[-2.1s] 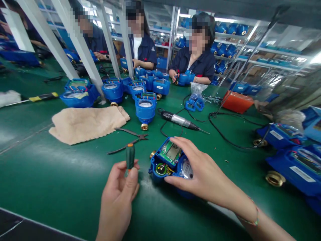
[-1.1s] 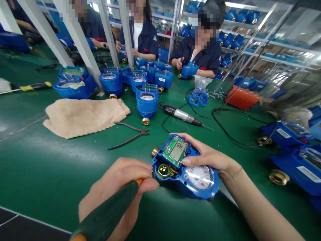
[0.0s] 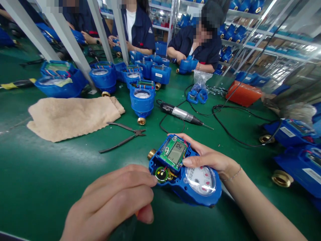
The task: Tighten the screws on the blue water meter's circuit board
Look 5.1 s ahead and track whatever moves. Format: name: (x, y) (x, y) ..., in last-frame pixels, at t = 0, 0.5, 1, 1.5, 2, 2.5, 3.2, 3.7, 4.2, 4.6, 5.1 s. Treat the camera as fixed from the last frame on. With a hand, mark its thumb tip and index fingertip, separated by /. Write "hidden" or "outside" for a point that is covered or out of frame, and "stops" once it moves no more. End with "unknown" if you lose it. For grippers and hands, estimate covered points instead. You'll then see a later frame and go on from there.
blue water meter with open circuit board: (185, 171) (176, 193) (167, 198) (193, 196) (196, 200) (195, 196) (197, 199) (206, 195) (212, 195) (215, 193) (215, 193)
green and orange screwdriver: (128, 224) (130, 205) (131, 189) (133, 174) (132, 212) (141, 201) (117, 203) (138, 205) (154, 207) (167, 217) (163, 210)
right hand: (184, 163)/(170, 136) (195, 195)/(172, 144) (184, 202)/(165, 148) (193, 188)/(181, 147) (198, 193)/(180, 150) (195, 185)/(180, 147) (201, 192)/(175, 150) (213, 186)/(180, 151) (217, 186)/(184, 151) (221, 183)/(188, 151) (221, 182)/(189, 150)

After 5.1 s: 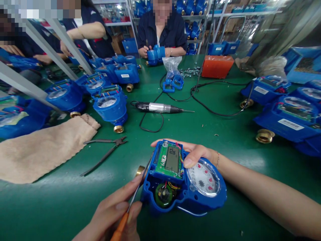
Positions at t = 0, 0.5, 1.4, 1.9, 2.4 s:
blue water meter with open circuit board: (183, 178) (183, 178) (178, 178) (173, 184) (169, 187)
green and orange screwdriver: (125, 217) (123, 214) (118, 208) (103, 228) outside
left hand: (136, 193)/(138, 181) (130, 195)/(130, 192) (131, 187)/(131, 193) unknown
right hand: (186, 165)/(155, 144) (188, 167)/(156, 144) (180, 165)/(153, 143) (173, 175)/(151, 144) (167, 179)/(147, 147)

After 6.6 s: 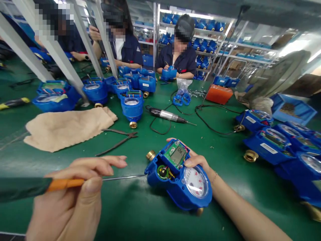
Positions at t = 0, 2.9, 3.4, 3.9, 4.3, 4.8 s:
blue water meter with open circuit board: (179, 175) (161, 192) stops

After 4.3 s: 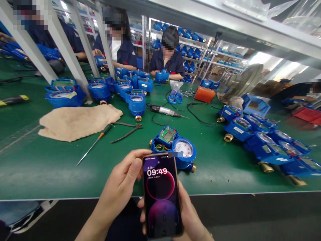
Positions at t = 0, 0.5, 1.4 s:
smartphone: (162, 195) (159, 195) (163, 182)
left hand: (142, 159)/(149, 154) (155, 154)/(153, 154) (170, 185)/(148, 146)
right hand: (176, 176)/(143, 190) (172, 179)/(143, 189) (178, 170)/(155, 169)

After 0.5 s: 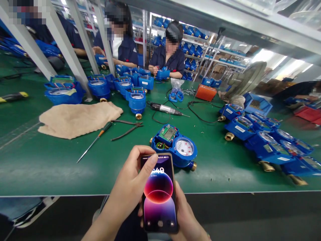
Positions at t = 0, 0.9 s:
smartphone: (159, 193) (164, 181)
left hand: (156, 152)/(153, 152) (170, 183)/(149, 144)
right hand: (173, 177)/(143, 187) (178, 168)/(155, 167)

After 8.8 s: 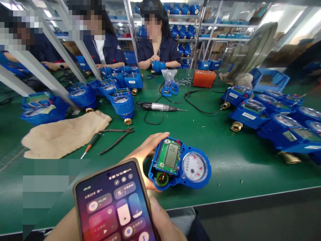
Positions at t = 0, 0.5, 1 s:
blue water meter with open circuit board: (180, 165) (175, 157) (174, 155)
left hand: (162, 187)/(168, 134) (159, 183)/(161, 128) (158, 166)/(160, 127)

